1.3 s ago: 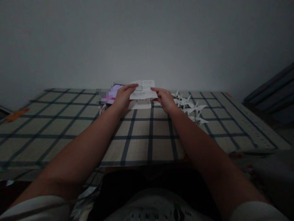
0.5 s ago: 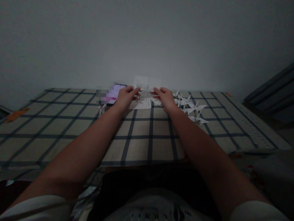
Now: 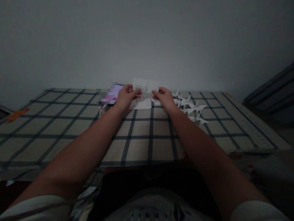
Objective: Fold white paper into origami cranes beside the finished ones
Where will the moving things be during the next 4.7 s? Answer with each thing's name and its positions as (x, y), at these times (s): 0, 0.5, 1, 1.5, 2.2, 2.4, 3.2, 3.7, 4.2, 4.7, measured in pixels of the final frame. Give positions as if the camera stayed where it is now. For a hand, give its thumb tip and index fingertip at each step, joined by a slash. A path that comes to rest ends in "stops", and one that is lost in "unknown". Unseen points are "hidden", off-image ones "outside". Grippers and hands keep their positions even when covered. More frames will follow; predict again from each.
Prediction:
white printed paper sheet: (146, 86) (146, 85) (147, 89) (147, 92) (146, 94) (145, 93) (145, 93) (146, 94) (142, 92) (142, 92)
left hand: (142, 90)/(135, 87) (143, 93)/(139, 88) (145, 96)/(141, 93) (146, 96)/(146, 94) (149, 100)/(147, 89) (147, 97)/(145, 90) (146, 96)/(144, 89) (146, 97)/(144, 90) (144, 93)/(139, 85) (145, 95)/(139, 81)
right hand: (151, 91)/(154, 91) (151, 91)/(154, 85) (150, 91)/(153, 94) (149, 94)/(150, 96) (148, 96)/(152, 98) (148, 95)/(149, 97) (148, 95)/(148, 96) (148, 95)/(149, 94) (146, 97)/(147, 92) (149, 94)/(147, 90)

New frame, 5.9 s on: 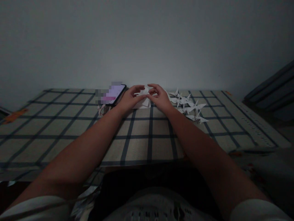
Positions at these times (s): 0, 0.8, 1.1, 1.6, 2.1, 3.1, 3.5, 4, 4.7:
left hand: (146, 96)/(143, 87) (144, 94)/(141, 88) (145, 93)/(141, 90) (145, 94)/(143, 93) (145, 93)/(143, 92) (146, 94)/(143, 92) stops
right hand: (147, 95)/(147, 86) (148, 93)/(148, 91) (148, 93)/(148, 92) stops

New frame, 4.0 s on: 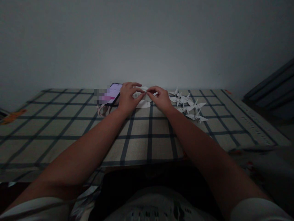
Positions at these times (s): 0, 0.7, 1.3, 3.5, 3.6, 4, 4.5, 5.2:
left hand: (146, 93)/(143, 93) (145, 93)/(143, 93) (145, 93)/(144, 93) (141, 89)/(141, 91) (140, 86)/(141, 90) (141, 87)/(141, 88) (143, 93)/(139, 86) (143, 98)/(142, 92)

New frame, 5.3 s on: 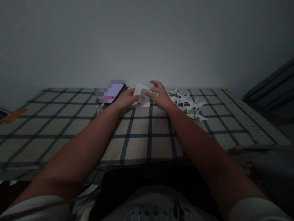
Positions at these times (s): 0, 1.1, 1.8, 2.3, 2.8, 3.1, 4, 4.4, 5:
white printed paper sheet: (142, 93) (147, 88) (145, 92) (143, 95) (143, 93) stops
left hand: (143, 98)/(144, 93) (141, 91)/(136, 91) (143, 94)/(142, 97) (142, 94)/(142, 94) (138, 86)/(136, 89) (139, 86)/(137, 90) (139, 88)/(134, 90) (139, 88)/(136, 90) (140, 89)/(137, 92)
right hand: (145, 93)/(148, 95) (150, 88)/(153, 89) (149, 92)/(149, 85) (147, 95)/(146, 90) (145, 93)/(145, 94) (146, 93)/(148, 98) (147, 90)/(148, 95) (149, 88)/(149, 93) (153, 84)/(153, 90)

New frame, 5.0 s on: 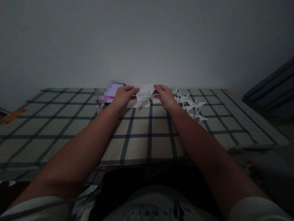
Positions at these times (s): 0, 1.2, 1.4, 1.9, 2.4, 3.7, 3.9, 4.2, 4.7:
white printed paper sheet: (145, 93) (146, 92) (147, 91) (145, 88) (140, 85) (138, 93) (135, 92) (129, 88) (139, 94)
left hand: (140, 90)/(137, 92) (141, 93)/(139, 95) (141, 92)/(138, 95) (140, 89)/(136, 93) (135, 87)/(132, 90) (147, 95)/(144, 95) (144, 93)/(141, 92) (133, 84)/(131, 84) (143, 92)/(141, 90)
right hand: (153, 84)/(153, 90) (150, 89)/(151, 93) (150, 89)/(150, 93) (149, 89)/(150, 94) (150, 91)/(149, 93) (147, 95)/(148, 96) (147, 95)/(148, 97) (149, 95)/(150, 97) (145, 93)/(146, 94)

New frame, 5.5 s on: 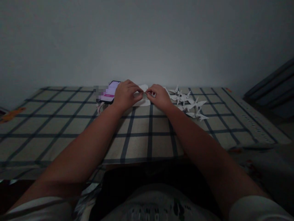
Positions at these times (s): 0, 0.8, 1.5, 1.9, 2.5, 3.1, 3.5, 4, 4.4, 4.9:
white printed paper sheet: (144, 91) (145, 84) (144, 88) (143, 83) (142, 87) (140, 91) (141, 82) (144, 81) (139, 85) (142, 91)
left hand: (142, 96)/(143, 94) (136, 84)/(137, 87) (135, 80)/(142, 88) (138, 82)/(142, 89) (134, 89)/(136, 85) (131, 89)/(134, 83) (128, 85)/(130, 81) (143, 88)/(141, 88) (142, 89)/(139, 90) (144, 94)/(143, 92)
right hand: (147, 94)/(146, 95) (153, 83)/(152, 85) (146, 91)/(148, 85) (150, 85)/(147, 86) (153, 88)/(158, 73) (150, 93)/(147, 88) (149, 89)/(150, 91) (152, 82)/(155, 88) (147, 87)/(150, 91) (149, 87)/(149, 90)

